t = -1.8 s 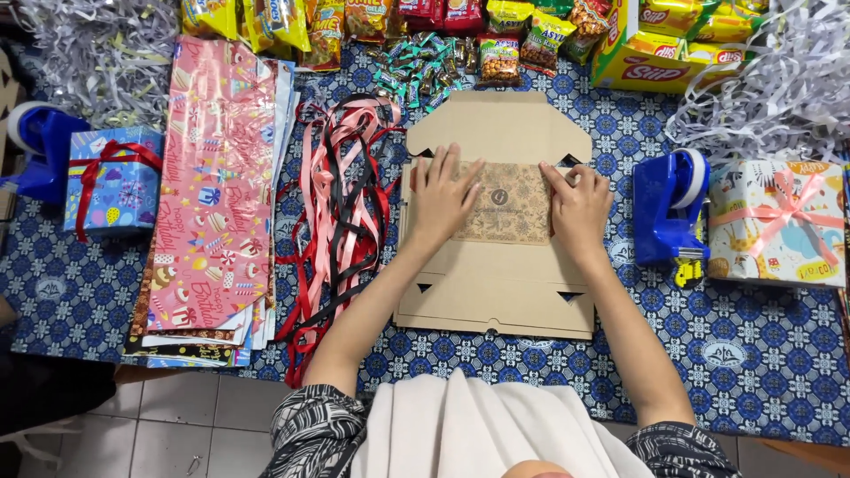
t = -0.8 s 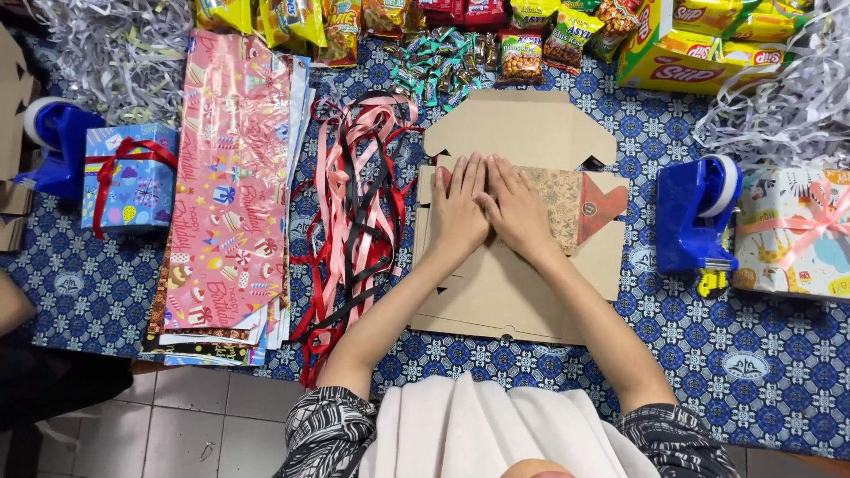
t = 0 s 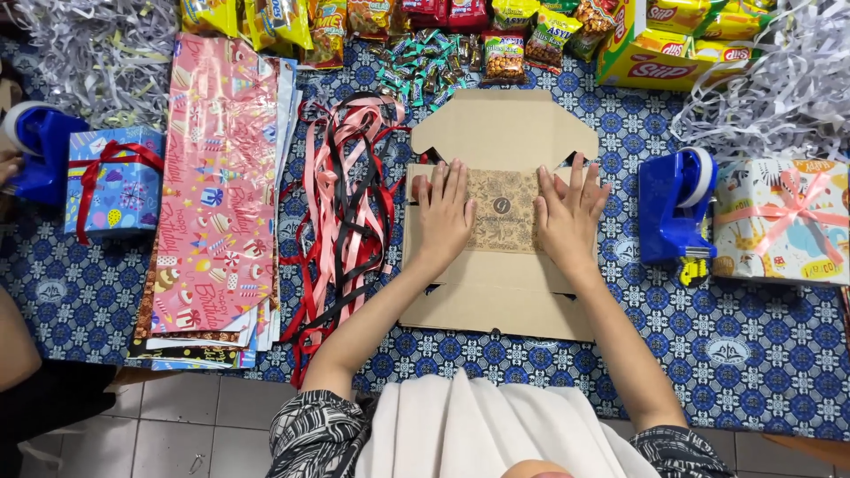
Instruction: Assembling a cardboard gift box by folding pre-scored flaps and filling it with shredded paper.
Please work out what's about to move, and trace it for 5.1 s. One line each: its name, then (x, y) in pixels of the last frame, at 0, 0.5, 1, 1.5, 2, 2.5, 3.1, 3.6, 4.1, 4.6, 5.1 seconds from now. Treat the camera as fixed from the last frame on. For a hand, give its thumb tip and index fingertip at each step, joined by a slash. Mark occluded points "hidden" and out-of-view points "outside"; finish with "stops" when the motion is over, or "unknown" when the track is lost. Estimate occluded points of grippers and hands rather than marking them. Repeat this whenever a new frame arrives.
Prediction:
brown cardboard box blank with red printed flaps: (502, 244) (500, 243) (501, 244) (502, 242) (501, 243) (500, 243) (500, 242) (500, 240) (500, 217) stops
left hand: (472, 201)/(465, 167) (522, 207)/(525, 176) (457, 202)/(462, 172) (459, 208)/(457, 171) (463, 207)/(457, 170) (459, 205)/(458, 170) (447, 211)/(443, 178) (443, 225)/(426, 179) (455, 226)/(464, 194) (496, 205)/(501, 171) (517, 168)/(514, 135)
right hand: (538, 198)/(541, 168) (535, 197)/(539, 169) (500, 197)/(520, 171) (462, 195)/(463, 171) (547, 202)/(561, 169) (559, 225)/(570, 191) (560, 225)/(571, 191) (510, 265)/(514, 246) (529, 138)/(526, 119) (532, 141)/(522, 116) (597, 148)/(620, 120)

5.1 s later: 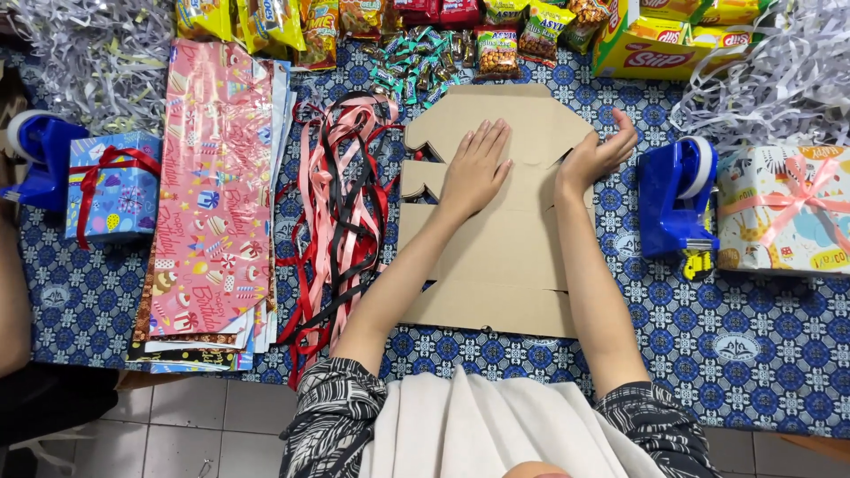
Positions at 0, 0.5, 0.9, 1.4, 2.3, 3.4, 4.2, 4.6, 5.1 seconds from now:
left hand: (511, 163)/(507, 129) (512, 163)/(509, 131) (511, 164)/(508, 130) (517, 169)/(519, 136) (514, 166)/(521, 135) (516, 166)/(520, 135) (515, 157)/(522, 136) (528, 178)/(520, 134) (529, 171)/(520, 127)
right hand: (593, 141)/(615, 111) (586, 138)/(618, 112) (563, 127)/(566, 111) (537, 143)/(528, 126) (539, 137)/(524, 123) (573, 198)/(587, 161) (542, 205)/(536, 185) (559, 189)/(566, 198) (577, 183)/(586, 194)

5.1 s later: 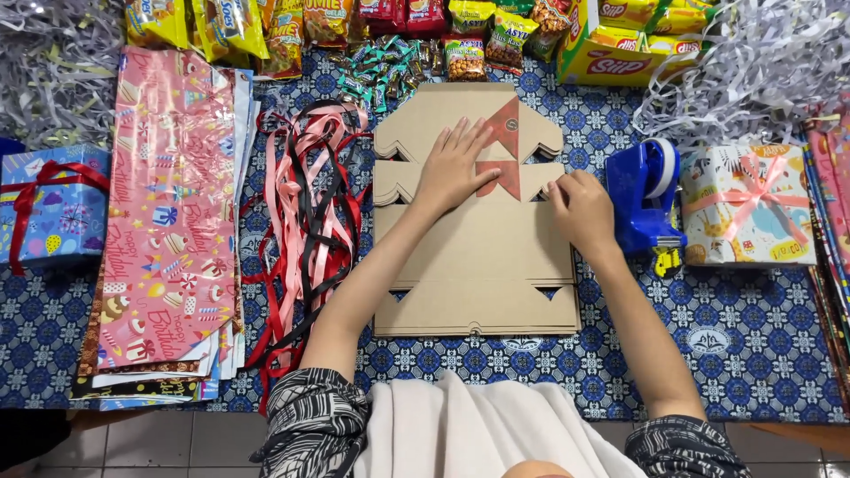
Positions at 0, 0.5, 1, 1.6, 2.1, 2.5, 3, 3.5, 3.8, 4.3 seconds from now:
brown cardboard box blank with red printed flaps: (471, 212) (471, 213) (474, 214) (476, 215) (478, 216) (483, 215) (482, 176) (486, 175) (481, 176) (469, 174)
left hand: (503, 174)/(492, 130) (505, 178)/(495, 137) (504, 182)/(493, 140) (504, 179)/(494, 139) (506, 181)/(498, 145) (517, 166)/(504, 129) (515, 119)/(505, 86) (509, 138)/(505, 100) (508, 138)/(502, 102) (501, 140)/(496, 102)
right hand: (550, 184)/(560, 194) (543, 198)/(556, 205) (538, 213)/(529, 206) (546, 216)/(535, 233) (545, 207)/(528, 220) (569, 242)/(547, 249) (553, 184)/(526, 187) (559, 174)/(534, 168) (560, 210)/(549, 191) (508, 220)/(507, 190)

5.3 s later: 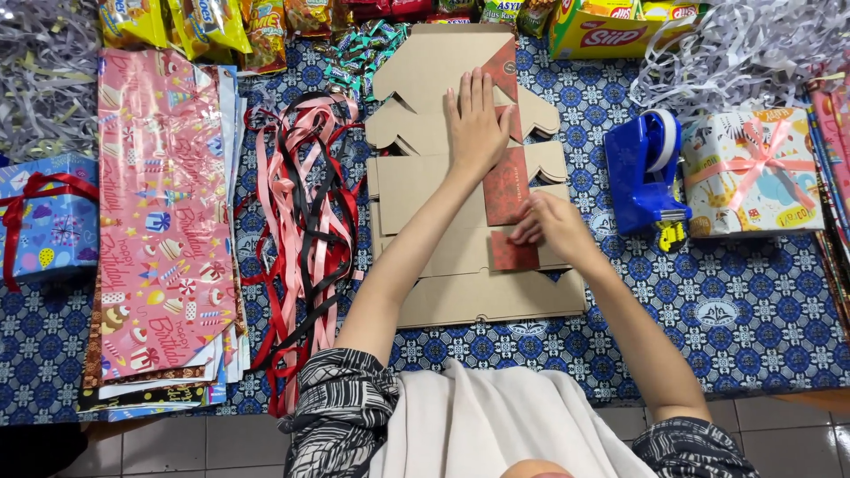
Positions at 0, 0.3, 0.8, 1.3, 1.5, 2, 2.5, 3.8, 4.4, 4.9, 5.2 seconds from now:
left hand: (511, 106)/(487, 72) (512, 109)/(487, 74) (511, 108)/(510, 76) (530, 96)/(527, 58) (523, 97)/(520, 62) (523, 91)/(518, 60) (459, 50)/(451, 30) (450, 55)/(459, 37) (376, 61)/(368, 66) (428, 67)/(432, 82) (405, 100)/(385, 99)
right hand: (535, 196)/(518, 218) (485, 208)/(496, 216) (481, 196)/(505, 163) (483, 188)/(508, 147) (482, 186)/(510, 149) (484, 188)/(511, 149) (483, 189)/(513, 147) (465, 88)/(467, 59) (472, 80)/(474, 51) (442, 93)/(437, 82) (448, 93)/(438, 77)

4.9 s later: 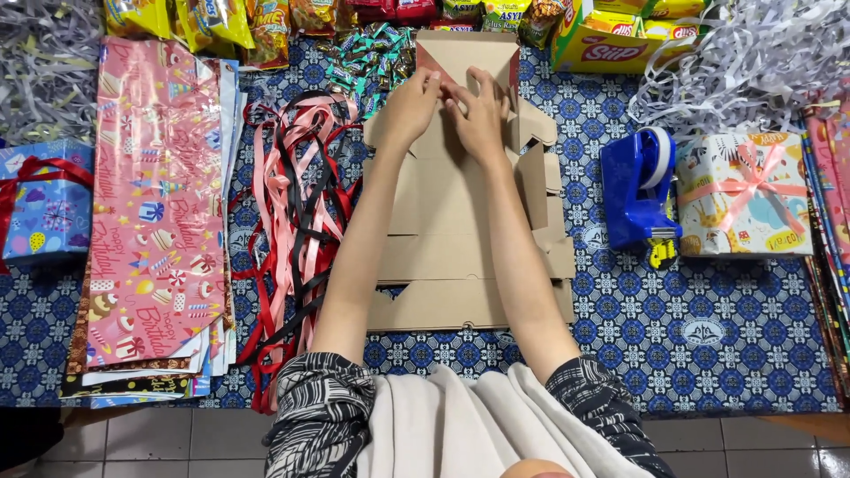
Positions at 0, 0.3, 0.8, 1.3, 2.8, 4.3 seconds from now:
left hand: (436, 75)/(438, 89) (411, 106)/(392, 103) (438, 89)/(439, 94) (417, 154)/(400, 155) (446, 226)/(448, 211) (464, 245)/(451, 204)
right hand: (448, 100)/(444, 89) (454, 101)/(445, 85) (468, 82)/(445, 85) (446, 124)/(447, 85) (450, 124)/(450, 85) (423, 117)/(434, 84)

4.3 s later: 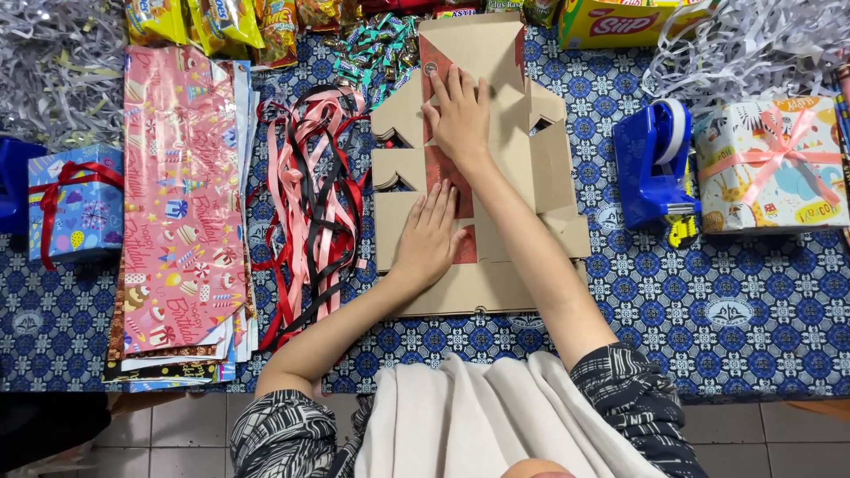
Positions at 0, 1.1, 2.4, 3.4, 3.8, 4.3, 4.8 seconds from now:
brown cardboard box blank with red printed flaps: (479, 142) (480, 140) (475, 142) (422, 128) (417, 121) (431, 121) (436, 116)
left hand: (466, 230)/(453, 189) (473, 206)/(454, 166) (408, 180)/(404, 147) (380, 174)/(397, 160) (422, 175)/(352, 166) (447, 198)/(436, 162) (450, 175)/(446, 169)
right hand: (423, 104)/(433, 70) (406, 103)/(423, 64) (421, 208)/(441, 159) (454, 218)/(419, 198) (506, 192)/(487, 179) (491, 203)/(484, 188) (548, 201)/(545, 195)

